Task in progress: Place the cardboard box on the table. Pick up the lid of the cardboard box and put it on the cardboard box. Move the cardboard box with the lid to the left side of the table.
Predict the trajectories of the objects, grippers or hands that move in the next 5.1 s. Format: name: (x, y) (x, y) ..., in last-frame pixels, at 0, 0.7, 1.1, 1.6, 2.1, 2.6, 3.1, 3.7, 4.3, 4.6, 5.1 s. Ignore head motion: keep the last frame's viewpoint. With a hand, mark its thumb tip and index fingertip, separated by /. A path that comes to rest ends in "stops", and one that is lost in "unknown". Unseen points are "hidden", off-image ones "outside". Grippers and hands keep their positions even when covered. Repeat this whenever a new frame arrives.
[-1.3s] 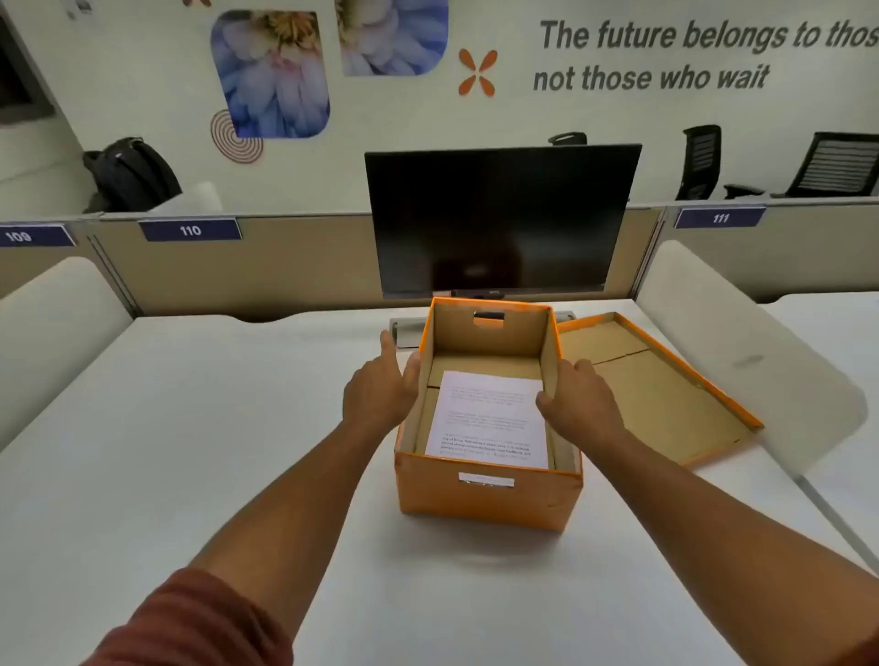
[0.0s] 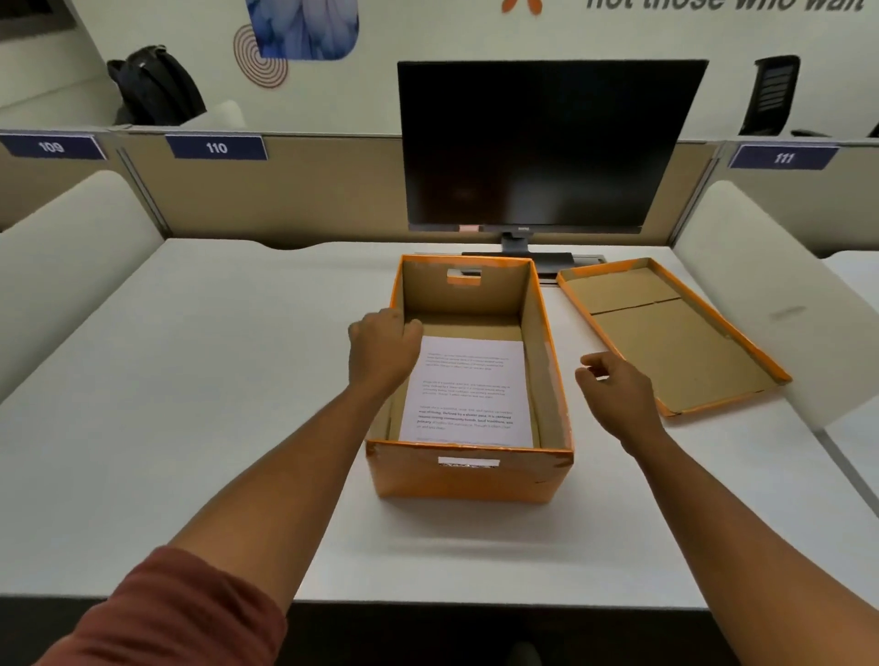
orange cardboard box: (470, 384) (471, 461) stops
orange box lid: (669, 334) (687, 327) (691, 318) (620, 222) (596, 124) (502, 257) (478, 353) (473, 354) (472, 348) (472, 349) (471, 356)
left hand: (413, 318)/(403, 319) (589, 312)/(588, 308) (611, 318)/(605, 310) (569, 329)/(571, 329) (507, 315)/(506, 329) (375, 335)/(388, 365) (367, 378)/(360, 410) (376, 385)/(372, 420) (404, 306)/(376, 287) (428, 279)/(410, 260) (421, 276)/(406, 262)
right hand: (583, 368)/(584, 356) (652, 398)/(656, 395) (687, 389)/(678, 393) (710, 308)/(714, 292) (773, 265)/(749, 242) (636, 347)/(617, 329) (588, 399)/(576, 407) (579, 412)/(563, 423) (529, 314)/(543, 294) (512, 282)/(523, 265) (502, 282)/(515, 266)

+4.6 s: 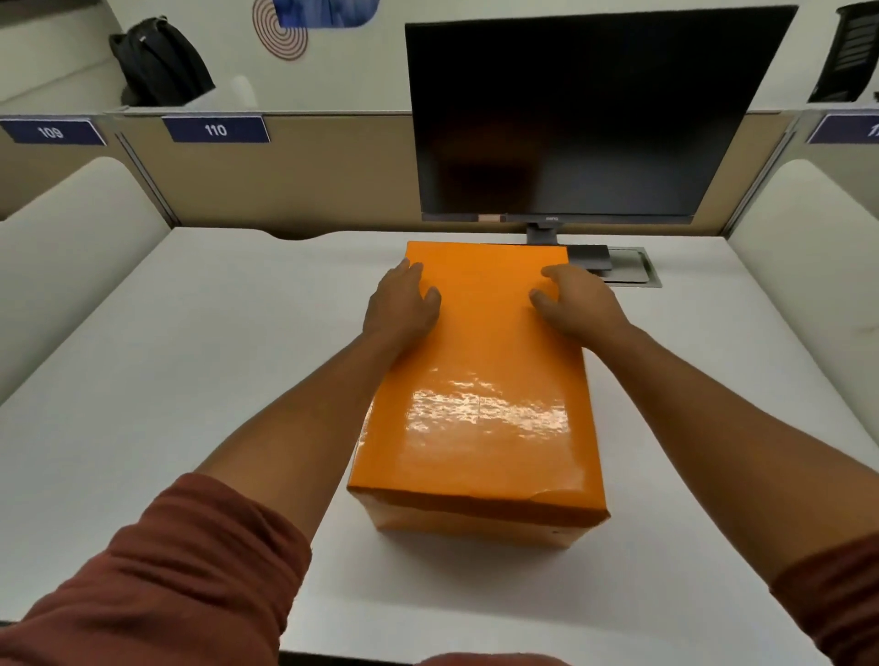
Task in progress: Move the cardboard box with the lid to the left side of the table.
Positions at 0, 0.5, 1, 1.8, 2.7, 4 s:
orange cardboard box: (475, 519) (475, 519) (472, 513) (410, 474) (150, 372) (19, 349)
orange box lid: (483, 368) (483, 376) (486, 366) (431, 336) (184, 266) (64, 260)
left hand: (434, 286)/(416, 262) (428, 280)/(412, 263) (402, 312)/(387, 320) (334, 338)/(338, 346) (85, 280)/(106, 282) (64, 279)/(69, 262)
right hand: (533, 291)/(547, 269) (522, 289)/(538, 269) (564, 299)/(573, 300) (511, 346)/(520, 352) (253, 264)/(278, 269) (107, 268)/(152, 261)

